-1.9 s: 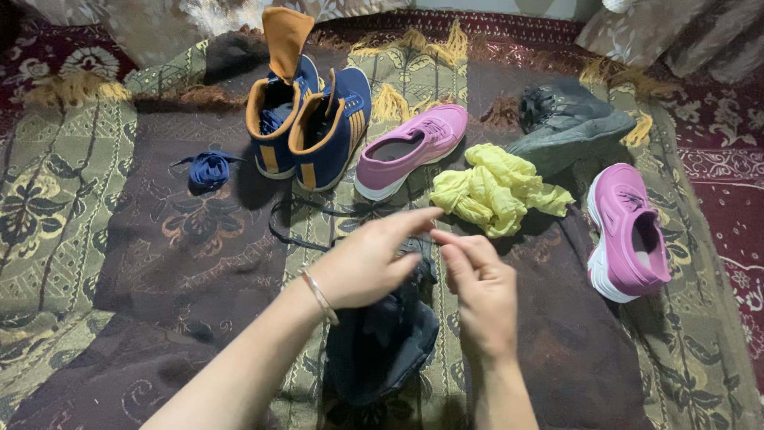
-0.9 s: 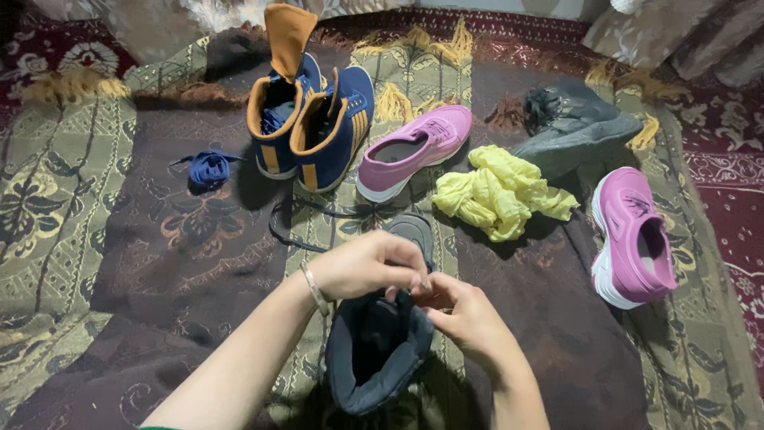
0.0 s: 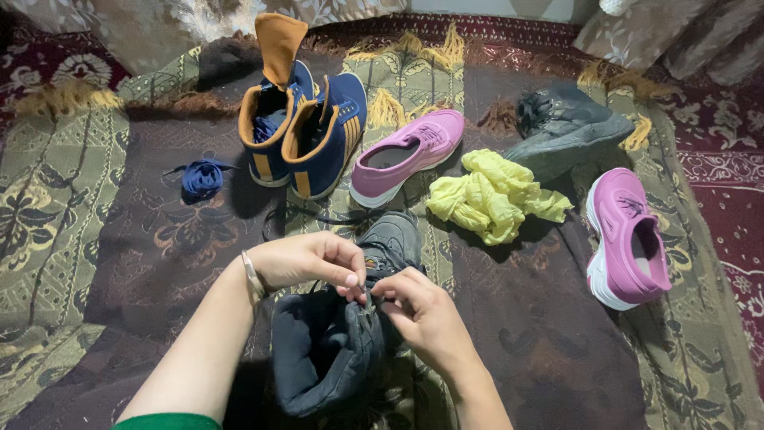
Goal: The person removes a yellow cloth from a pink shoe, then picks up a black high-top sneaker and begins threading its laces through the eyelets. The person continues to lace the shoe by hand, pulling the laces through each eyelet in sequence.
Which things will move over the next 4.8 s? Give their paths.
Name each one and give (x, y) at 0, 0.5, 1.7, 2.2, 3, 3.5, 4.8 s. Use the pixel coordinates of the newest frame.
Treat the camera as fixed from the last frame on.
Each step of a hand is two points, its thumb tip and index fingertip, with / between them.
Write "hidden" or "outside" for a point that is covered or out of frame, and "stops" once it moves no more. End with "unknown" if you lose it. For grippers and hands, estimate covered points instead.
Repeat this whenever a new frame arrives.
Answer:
black shoelace: (366, 293) (362, 295) (361, 291) (378, 283) (387, 287) (393, 280) (397, 276)
left hand: (355, 284)/(357, 290) (349, 282)/(351, 289) (348, 281)/(348, 286) (372, 280)/(370, 286) (376, 290)/(372, 288) (380, 293)/(378, 287) (382, 291)/(382, 285)
right hand: (383, 311)/(377, 294) (374, 319)/(372, 305) (379, 307)/(369, 291) (386, 298)/(386, 291) (394, 304)/(393, 297) (393, 304)/(391, 293) (393, 301)/(395, 301)

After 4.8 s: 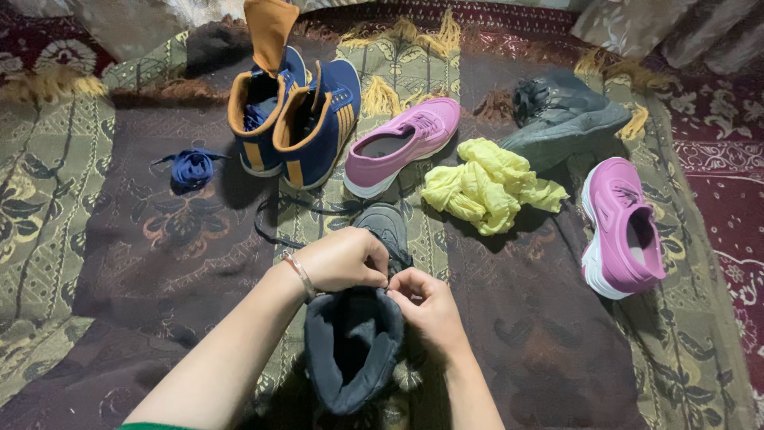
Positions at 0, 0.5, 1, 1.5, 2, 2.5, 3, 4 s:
black shoelace: (394, 269) (417, 265) (409, 260) (407, 236) (424, 250) (416, 236) (412, 250) (416, 265)
left hand: (378, 284)/(379, 278) (388, 287)/(389, 278) (395, 290)/(405, 285) (398, 210)/(410, 217) (410, 277)/(423, 261) (402, 210)/(423, 211) (403, 272)/(413, 262) (332, 262)/(339, 257)
right hand: (390, 294)/(392, 294) (436, 270)/(437, 268) (432, 258)/(430, 256) (400, 279)/(388, 272) (483, 251)/(467, 240) (404, 278)/(393, 265) (449, 251)/(430, 239) (444, 250)/(428, 258)

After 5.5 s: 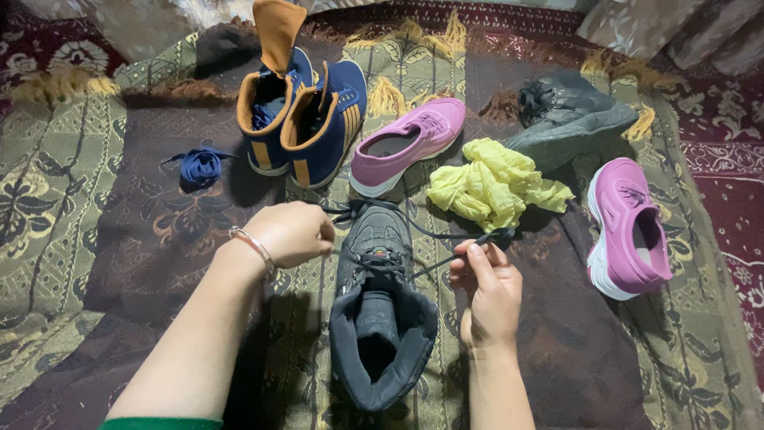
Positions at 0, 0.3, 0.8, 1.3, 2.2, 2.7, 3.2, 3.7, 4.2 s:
black high-top sneaker: (381, 305) (381, 305) (381, 305) (381, 305) (381, 305) (381, 305) (380, 304) (388, 309) (398, 321)
black shoelace: (424, 265) (361, 249) (401, 254) (413, 240) (420, 248) (413, 249) (419, 248) (395, 267) (401, 286)
left hand: (328, 248)/(326, 248) (340, 229)/(333, 229) (385, 259)/(395, 252) (371, 214)/(371, 212) (408, 254)/(411, 245) (402, 255)/(399, 248) (377, 270)/(345, 268) (383, 277)/(379, 270) (390, 299)/(390, 297)
right hand: (476, 247)/(464, 248) (465, 249)/(468, 224) (409, 263)/(404, 248) (445, 252)/(443, 230) (428, 267)/(430, 231) (418, 269)/(422, 236) (433, 245)/(431, 240) (412, 275)/(405, 266) (420, 289)/(416, 287)

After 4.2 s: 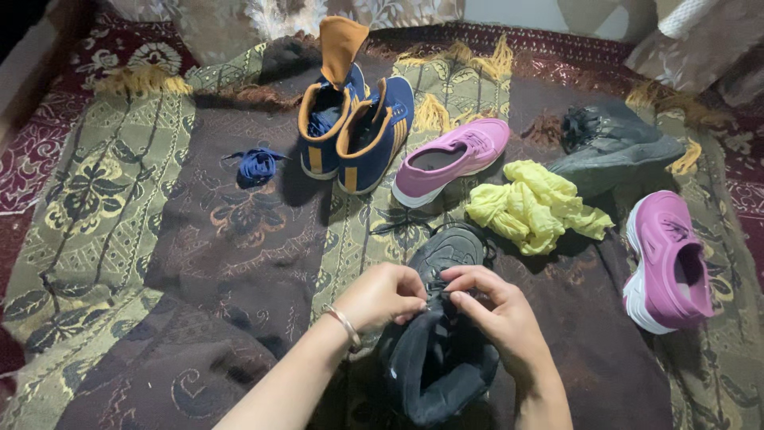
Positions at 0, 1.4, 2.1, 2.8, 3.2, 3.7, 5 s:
black high-top sneaker: (442, 328) (459, 333) (458, 333) (455, 334) (459, 338) (440, 326) (432, 320)
black shoelace: (436, 295) (463, 310) (463, 310) (456, 309) (467, 292) (467, 254) (405, 256)
left hand: (423, 307)/(423, 305) (454, 315)/(455, 306) (457, 320)/(456, 306) (450, 310)/(448, 303) (464, 287)/(467, 278) (436, 285)/(439, 280) (383, 235)/(384, 233)
right hand: (456, 299)/(451, 297) (475, 316)/(476, 318) (470, 319)/(468, 306) (463, 312)/(463, 306) (460, 307)/(462, 297) (523, 261)/(507, 247) (494, 278)/(486, 269)

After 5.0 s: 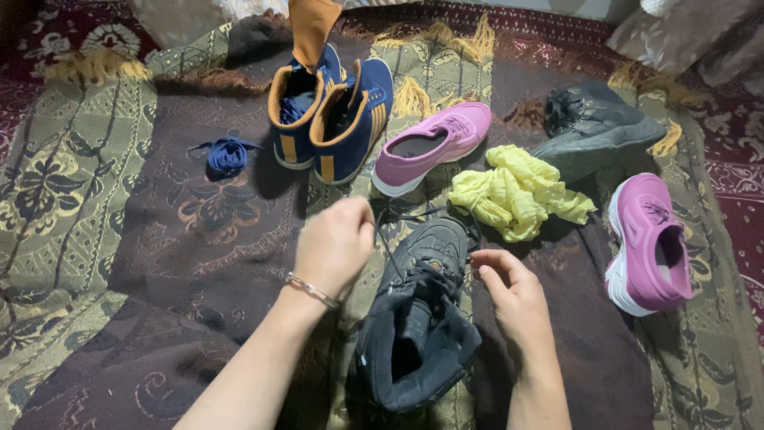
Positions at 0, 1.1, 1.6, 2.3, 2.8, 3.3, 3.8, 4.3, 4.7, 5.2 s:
black shoelace: (389, 248) (424, 270) (425, 271) (430, 271) (466, 278) (439, 266) (436, 268) (436, 264) (445, 269) (458, 248)
left hand: (366, 227)/(367, 225) (391, 281)/(395, 273) (379, 270)/(385, 271) (395, 263)/(390, 262) (412, 259)/(418, 255) (432, 271)/(441, 270) (435, 266)/(435, 269) (386, 197)/(404, 223) (337, 167)/(351, 172) (419, 268)/(428, 246)
right hand: (482, 269)/(474, 260) (454, 314)/(458, 305) (466, 312)/(471, 303) (468, 300)/(478, 301) (501, 274)/(495, 261) (483, 263)/(473, 243) (436, 271)/(430, 274) (562, 251)/(558, 246) (581, 266)/(586, 255) (565, 256)/(571, 241)

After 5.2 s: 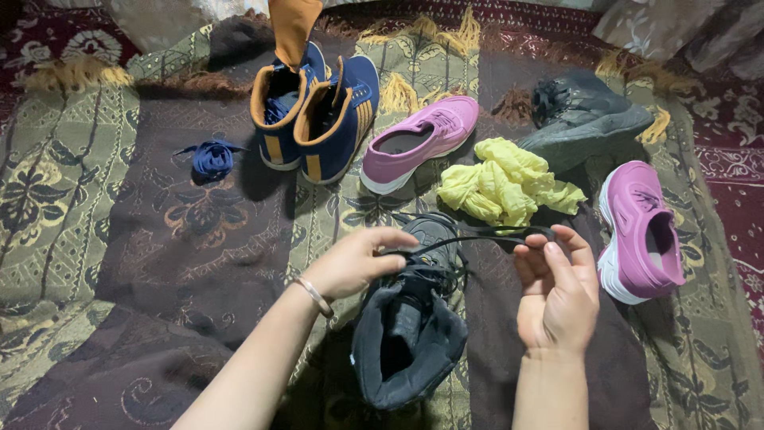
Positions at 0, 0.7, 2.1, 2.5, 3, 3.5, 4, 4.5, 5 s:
black shoelace: (448, 242) (432, 259) (360, 224) (393, 246) (434, 260) (436, 253) (431, 250) (354, 253) (415, 253)
left hand: (408, 264)/(418, 241) (389, 219)/(389, 230) (237, 135)/(258, 139) (373, 205)/(387, 201) (411, 273)/(411, 272) (373, 261)/(372, 260) (415, 265)/(431, 235) (353, 194)/(365, 205) (376, 256)/(376, 237)
right hand: (554, 246)/(559, 231) (571, 254)/(577, 241) (430, 279)/(431, 269) (455, 257)/(451, 246) (470, 243)/(458, 244) (571, 250)/(553, 246) (466, 251)/(457, 238) (437, 269)/(450, 266) (459, 259)/(462, 235)

